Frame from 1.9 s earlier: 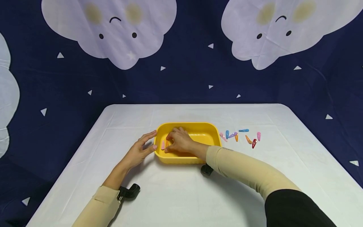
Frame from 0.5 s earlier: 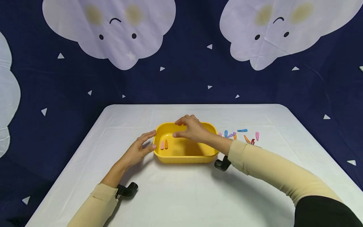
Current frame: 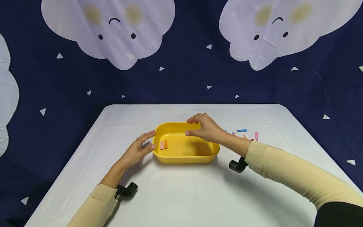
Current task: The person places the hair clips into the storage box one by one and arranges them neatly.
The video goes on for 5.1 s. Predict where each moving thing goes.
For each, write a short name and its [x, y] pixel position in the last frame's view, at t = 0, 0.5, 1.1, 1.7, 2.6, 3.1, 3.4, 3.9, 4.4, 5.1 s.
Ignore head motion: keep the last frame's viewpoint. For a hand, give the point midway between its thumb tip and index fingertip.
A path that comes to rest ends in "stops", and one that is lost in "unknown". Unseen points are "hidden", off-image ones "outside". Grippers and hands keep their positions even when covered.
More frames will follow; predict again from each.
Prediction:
right hand: [187, 128] [204, 124] [223, 124] [238, 126] [247, 136] [248, 138] stops

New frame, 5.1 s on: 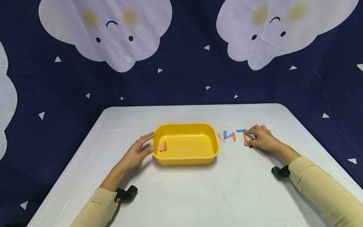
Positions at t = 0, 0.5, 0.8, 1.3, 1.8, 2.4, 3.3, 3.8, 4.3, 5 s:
light orange hair clip: [245, 138] [244, 136] [242, 132] [236, 126] [228, 123] [214, 122] [190, 124] [179, 128] [172, 129] [167, 133]
right hand: [245, 139] [245, 135] [242, 132] [236, 127] [227, 124] [213, 124] [189, 125] [178, 128] [170, 131] [166, 134]

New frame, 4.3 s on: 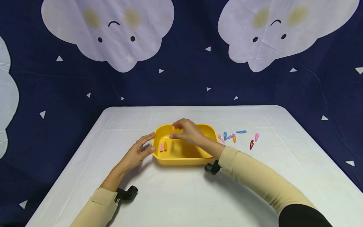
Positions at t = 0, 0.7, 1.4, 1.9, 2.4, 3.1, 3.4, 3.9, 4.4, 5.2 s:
light orange hair clip: [172, 130] [168, 134] [167, 138] [168, 142] [169, 144] stops
right hand: [171, 131] [166, 134] [167, 139] [167, 143] [168, 146] [168, 147] [169, 147] [168, 147] [168, 142] [170, 135]

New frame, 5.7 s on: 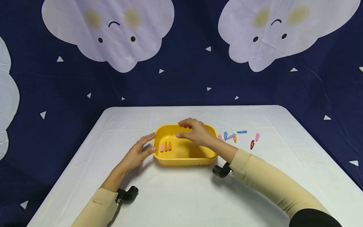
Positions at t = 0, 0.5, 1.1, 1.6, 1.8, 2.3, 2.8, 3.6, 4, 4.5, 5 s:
right hand: [178, 130] [193, 125] [218, 120] [232, 121] [235, 122] [240, 124] [242, 126] [242, 129] [243, 131] [242, 134] [243, 131]

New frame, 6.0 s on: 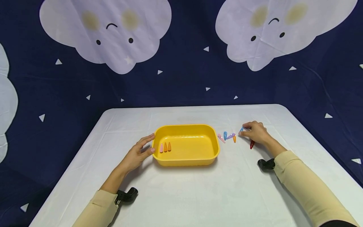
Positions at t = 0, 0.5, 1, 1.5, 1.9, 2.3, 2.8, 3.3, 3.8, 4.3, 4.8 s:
blue hair clip: [242, 130] [241, 131] [241, 131] [241, 131] [241, 131] [241, 129] [240, 126] [235, 122] [228, 121] [214, 121] [200, 124]
right hand: [242, 129] [242, 131] [241, 131] [242, 131] [242, 131] [241, 128] [240, 125] [235, 122] [227, 121] [214, 122] [200, 124]

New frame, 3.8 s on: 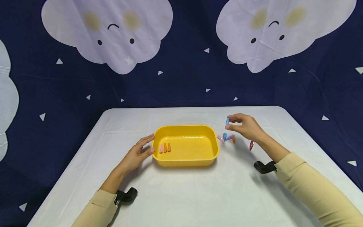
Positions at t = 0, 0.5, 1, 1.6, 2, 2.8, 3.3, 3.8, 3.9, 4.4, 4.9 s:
blue hair clip: [227, 122] [214, 122] [200, 124] [184, 128] [177, 131] [172, 136] [172, 139] [173, 143] [173, 143] [172, 145] [173, 147]
right hand: [227, 122] [214, 123] [200, 125] [184, 128] [177, 131] [171, 136] [172, 139] [172, 143] [172, 144] [172, 147] [172, 148]

